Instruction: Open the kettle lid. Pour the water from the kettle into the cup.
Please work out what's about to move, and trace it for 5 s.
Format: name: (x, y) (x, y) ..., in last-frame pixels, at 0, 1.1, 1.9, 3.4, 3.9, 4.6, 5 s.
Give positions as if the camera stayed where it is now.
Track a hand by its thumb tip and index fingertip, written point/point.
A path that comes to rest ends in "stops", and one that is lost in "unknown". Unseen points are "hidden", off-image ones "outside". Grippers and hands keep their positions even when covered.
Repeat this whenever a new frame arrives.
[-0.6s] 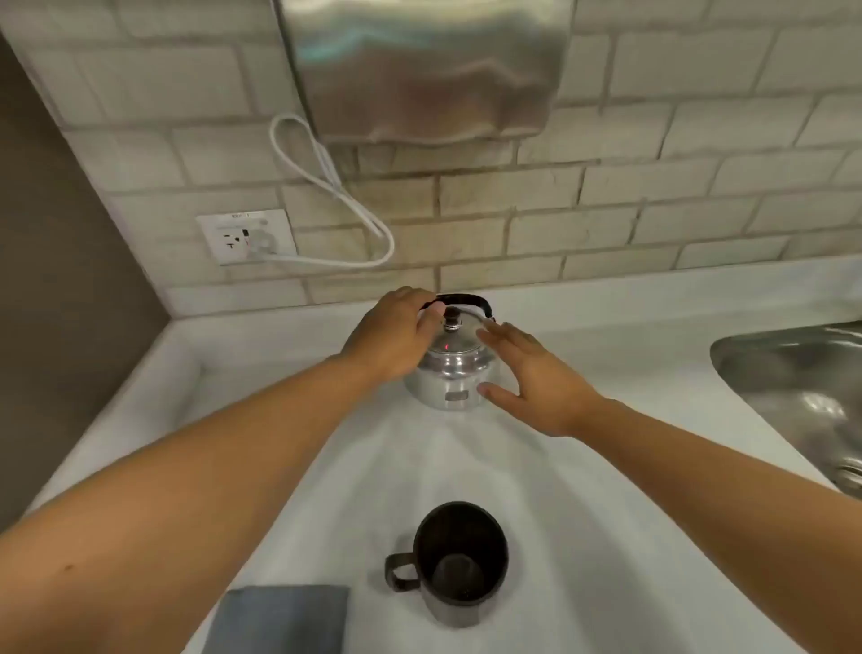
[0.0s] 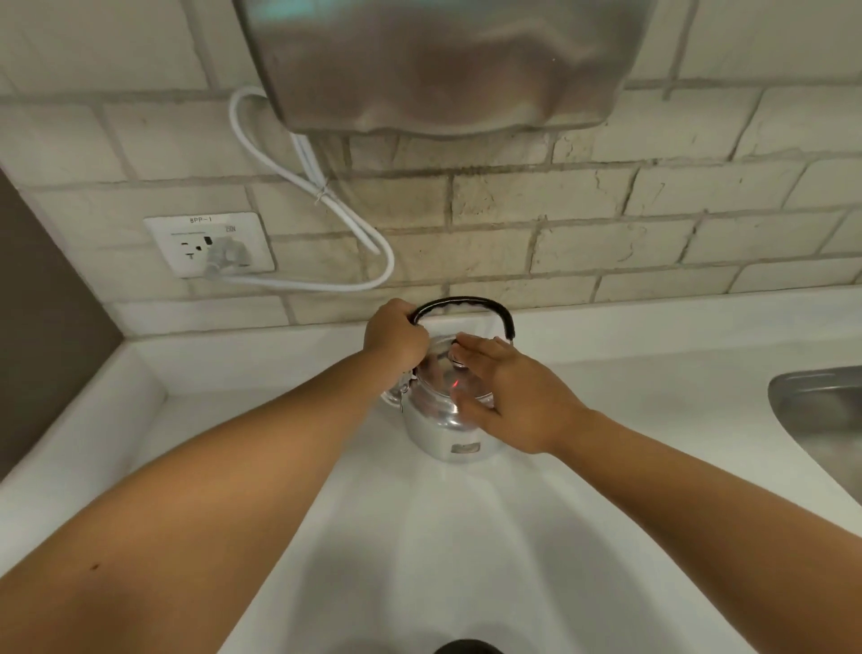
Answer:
silver kettle with black handle: (454, 402) (559, 448) outside outside outside outside outside
left hand: (417, 330)/(422, 322) (336, 597)/(368, 599) outside outside outside outside (385, 651)/outside
right hand: (456, 391)/(453, 345) (548, 270)/(580, 329) (676, 545)/(797, 635) (568, 567)/(704, 652) (563, 570)/(699, 650) (609, 529)/(738, 604) (627, 429)/(739, 488)

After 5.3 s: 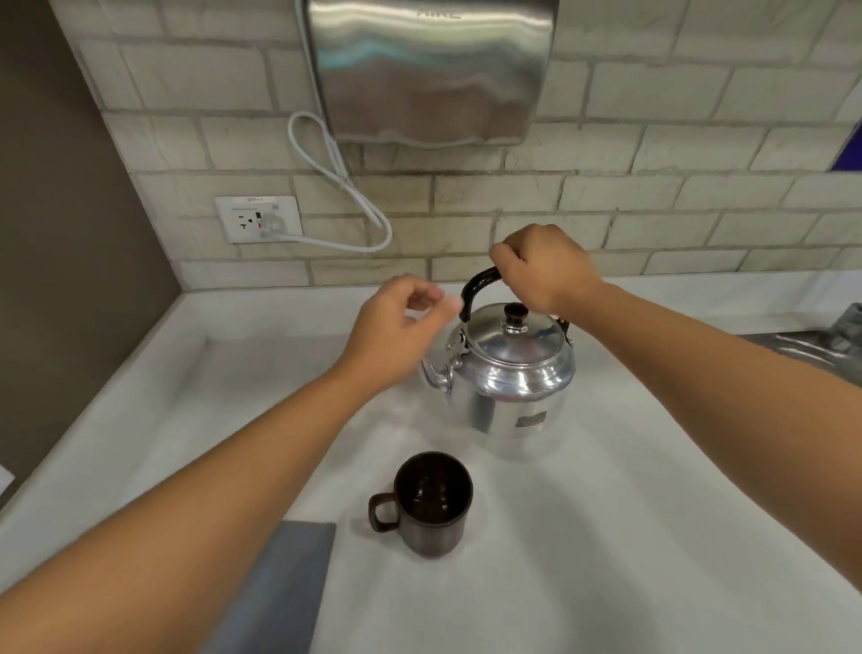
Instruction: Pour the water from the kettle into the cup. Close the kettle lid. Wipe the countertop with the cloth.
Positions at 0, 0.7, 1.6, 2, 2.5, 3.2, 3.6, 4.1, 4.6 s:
silver kettle with black handle: (510, 375) (445, 340) (436, 345) stops
folded gray cloth: (276, 596) (276, 596) (276, 596) (276, 596) (276, 596) (264, 579) (308, 515) (514, 576) (516, 514)
left hand: (455, 300)/(443, 302) (446, 278)/(441, 279) (413, 270)/(428, 260) (409, 279)/(423, 278) (402, 309)/(408, 296) (309, 630)/(293, 561) (348, 557)/(332, 503) outside/(566, 574) (592, 562)/(564, 506)
right hand: (498, 246)/(522, 279) (454, 298)/(445, 288) (438, 311)/(437, 310) (439, 312)/(437, 311) (446, 338)/(439, 301) (491, 632)/(509, 562) (486, 642)/(507, 568) (620, 617)/(612, 559) (619, 615)/(608, 557)

